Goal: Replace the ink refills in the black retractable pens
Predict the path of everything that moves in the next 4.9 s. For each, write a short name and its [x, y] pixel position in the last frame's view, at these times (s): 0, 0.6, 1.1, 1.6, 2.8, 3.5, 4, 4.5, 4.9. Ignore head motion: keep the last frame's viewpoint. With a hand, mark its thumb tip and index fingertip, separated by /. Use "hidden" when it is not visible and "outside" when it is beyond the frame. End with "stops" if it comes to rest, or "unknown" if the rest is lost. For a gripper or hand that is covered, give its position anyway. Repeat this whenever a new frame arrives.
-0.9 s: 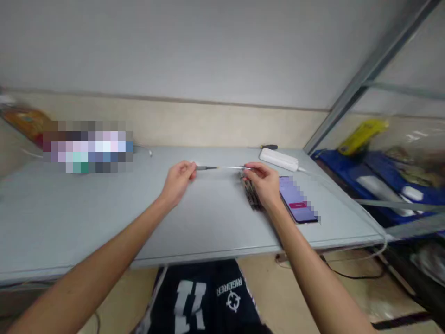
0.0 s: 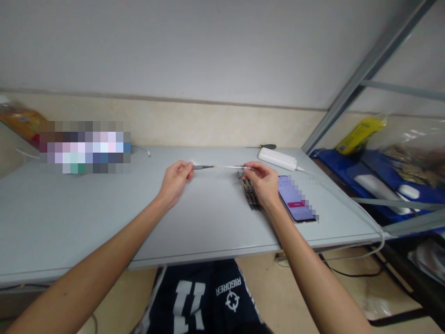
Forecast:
black retractable pen: [204, 167] [206, 168] [213, 174] [214, 177] [214, 174] [215, 176] [217, 179] [221, 182] [219, 186]
thin ink refill: [232, 167] [230, 167] [228, 173] [229, 178] [230, 172] [228, 177] [228, 182] hidden hidden
left hand: [194, 163]/[191, 172] [196, 165]/[192, 172] [204, 171]/[200, 177] [207, 175]/[202, 178] [206, 172]/[201, 175] [206, 172]/[202, 178] [210, 178]/[204, 180] [214, 183]/[215, 189] [216, 183]/[210, 196]
right hand: [244, 169]/[246, 167] [243, 170]/[245, 167] [235, 177]/[237, 174] [235, 174]/[234, 178] [236, 174]/[235, 168] [231, 179]/[229, 175] [234, 175]/[234, 189] [229, 181]/[230, 181] [223, 185]/[223, 185]

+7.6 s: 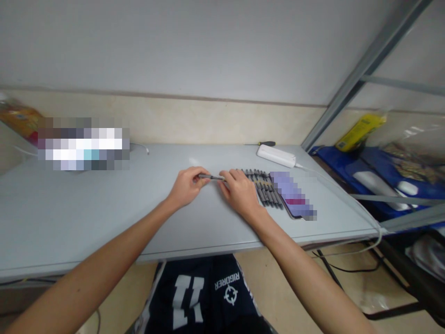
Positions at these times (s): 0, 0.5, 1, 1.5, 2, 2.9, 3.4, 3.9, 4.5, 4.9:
black retractable pen: [216, 177] [228, 173] [243, 176] [242, 175] [244, 175] [243, 172] [229, 183] hidden hidden hidden
bunch of black pens: [264, 188] [264, 188] [264, 188] [264, 188] [264, 188] [264, 188] [264, 188] [259, 188] [252, 186] [245, 191]
right hand: [220, 181]/[220, 177] [239, 161]/[239, 166] [254, 131]/[257, 151] [254, 132]/[256, 150] [255, 135]/[256, 150] [253, 131]/[249, 150] [223, 172]/[221, 172] [238, 177]/[244, 170] [234, 181]/[247, 171] [236, 185]/[241, 170]

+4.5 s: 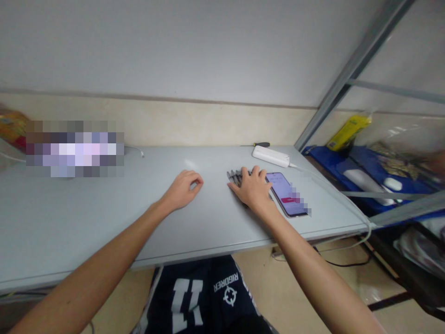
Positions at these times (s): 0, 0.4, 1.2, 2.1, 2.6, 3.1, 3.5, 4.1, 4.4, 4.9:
bunch of black pens: [248, 186] [241, 192] [221, 161] [215, 165] [216, 165] [214, 166] [214, 166] [208, 174] [198, 177] [190, 176]
left hand: [202, 183]/[202, 187] [202, 183]/[202, 187] [226, 191]/[229, 171] [227, 184]/[227, 163] [221, 177]/[225, 165] [219, 175]/[224, 169] [224, 181]/[223, 164] [216, 184]/[216, 176] [213, 182]/[210, 183] [210, 176]/[208, 178]
right hand: [230, 182]/[243, 172] [232, 186]/[237, 171] [215, 161]/[221, 135] [200, 165]/[213, 143] [197, 170]/[211, 147] [196, 173]/[210, 146] [200, 166]/[215, 143] [205, 159]/[211, 156] [203, 162]/[208, 158] [203, 169]/[208, 164]

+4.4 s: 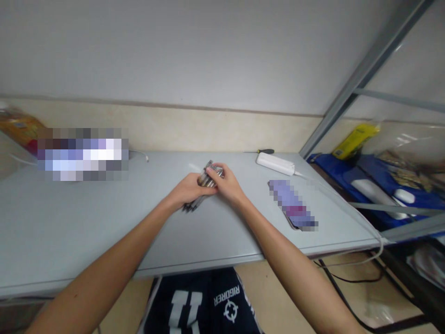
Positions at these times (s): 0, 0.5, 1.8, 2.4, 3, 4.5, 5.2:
bunch of black pens: [202, 186] [194, 184] [168, 183] [168, 183] [167, 183] [161, 186] [161, 186]
black retractable pen: hidden [212, 173] [214, 184] [215, 184] [215, 184] [217, 181] [231, 200]
left hand: [217, 190]/[213, 190] [214, 183]/[211, 185] [185, 178]/[164, 166] [181, 181]/[176, 167] [184, 181]/[174, 164] [210, 181]/[214, 179] [224, 200]/[223, 201]
right hand: [207, 169]/[211, 165] [207, 176]/[212, 170] [216, 173]/[219, 167] [217, 172]/[221, 167] [218, 172]/[221, 167] [226, 188]/[227, 186] [228, 211]/[240, 210]

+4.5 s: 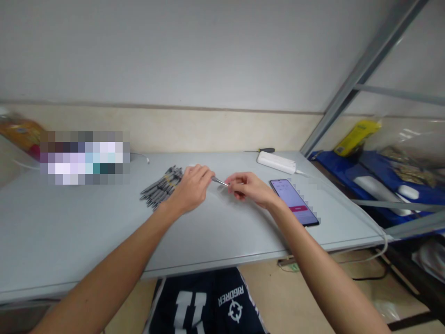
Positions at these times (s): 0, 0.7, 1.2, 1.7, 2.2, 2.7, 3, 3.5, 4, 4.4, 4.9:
black retractable pen: [218, 181] [232, 200] [230, 195] [228, 188] [227, 185] [222, 181] [218, 178] [217, 176] [216, 175] [211, 172] [209, 170]
thin ink refill: hidden hidden hidden hidden hidden hidden [232, 183] [232, 180] [233, 177] [234, 173] [240, 172]
left hand: [211, 181]/[215, 180] [225, 200]/[224, 201] [228, 195]/[223, 205] [221, 185]/[223, 189] [221, 184]/[222, 184] [215, 176]/[212, 183] [211, 172]/[208, 178] [209, 172]/[206, 177] [209, 171]/[204, 176] [203, 165]/[199, 175] [201, 164]/[197, 173]
right hand: [227, 188]/[228, 186] [230, 211]/[242, 210] [234, 196]/[236, 199] [233, 189]/[235, 191] [230, 188]/[236, 189] [230, 189]/[233, 189] [234, 179]/[235, 192] [236, 175]/[236, 187] [236, 179]/[236, 179] [243, 176]/[243, 173] [249, 174]/[248, 172]

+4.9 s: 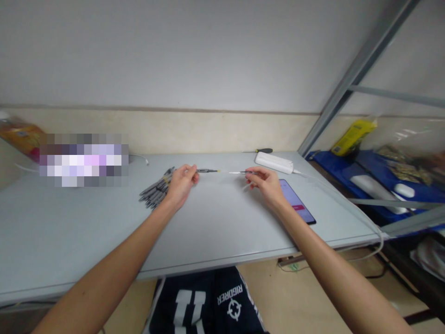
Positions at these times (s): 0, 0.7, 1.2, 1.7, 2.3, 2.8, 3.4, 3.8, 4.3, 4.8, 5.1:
black retractable pen: [207, 171] [207, 170] [213, 176] [218, 178] [217, 179] [216, 180] [216, 182] [220, 183] [219, 185] [220, 187] [224, 183]
thin ink refill: [238, 173] [234, 172] [233, 176] [234, 181] [234, 181] [231, 184] [230, 187] [233, 184] hidden hidden hidden
left hand: [199, 165]/[195, 174] [199, 165]/[195, 174] [206, 171]/[202, 177] [210, 176]/[206, 178] [208, 176]/[205, 179] [209, 176]/[204, 180] [210, 177]/[204, 182] [214, 181]/[209, 183] [215, 182]/[210, 187] [216, 182]/[211, 188] [218, 183]/[215, 187]
right hand: [246, 174]/[246, 172] [245, 174]/[244, 172] [238, 179]/[238, 175] [242, 173]/[239, 189] [236, 180]/[236, 182] [238, 180]/[238, 193] [235, 184]/[238, 198] [238, 180]/[237, 191] [232, 190]/[229, 189] [232, 190]/[230, 193] [237, 183]/[236, 185]

